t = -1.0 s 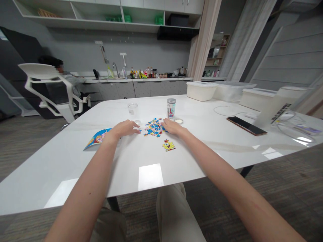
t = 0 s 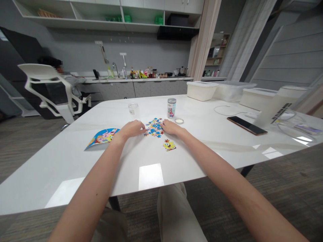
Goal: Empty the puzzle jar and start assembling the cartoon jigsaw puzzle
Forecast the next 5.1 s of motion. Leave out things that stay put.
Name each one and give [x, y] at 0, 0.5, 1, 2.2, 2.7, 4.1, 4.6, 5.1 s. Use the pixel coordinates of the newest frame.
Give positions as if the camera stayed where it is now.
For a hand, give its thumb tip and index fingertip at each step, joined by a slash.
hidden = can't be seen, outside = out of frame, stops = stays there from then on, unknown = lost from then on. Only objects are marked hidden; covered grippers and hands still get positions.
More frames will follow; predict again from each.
left hand: [147, 131]/[144, 132] [148, 131]/[144, 131] [150, 131]/[151, 131] [151, 129]/[151, 129] [151, 129]/[151, 129] [151, 130]/[152, 127] [153, 129]/[151, 129] [152, 129]/[151, 130]
right hand: [161, 125]/[162, 126] [162, 124]/[162, 124] [164, 125]/[162, 122] [156, 129]/[154, 129] [156, 127]/[154, 128] stops

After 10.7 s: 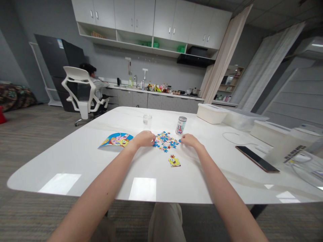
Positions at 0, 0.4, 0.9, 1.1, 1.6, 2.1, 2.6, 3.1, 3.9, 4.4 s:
small blue jigsaw piece: [180, 141] [180, 142] [178, 141] [177, 141] [174, 136] [165, 134] [168, 135] [177, 137] [178, 151] [176, 153]
left hand: [152, 141]/[152, 142] [152, 140]/[153, 138] [157, 137]/[157, 137] [158, 137]/[157, 137] [159, 137]/[159, 137] [166, 135]/[162, 137] [174, 156]/[173, 152] [175, 167]/[176, 155] [172, 166]/[174, 156] [172, 166]/[175, 157]
right hand: [182, 141]/[181, 142] [182, 142]/[183, 142] [180, 140]/[180, 138] [179, 140]/[180, 138] [174, 136]/[172, 136] [165, 136]/[165, 137] [171, 137]/[168, 135] [176, 137]/[178, 136] [177, 153]/[177, 152] [177, 154]/[176, 153]

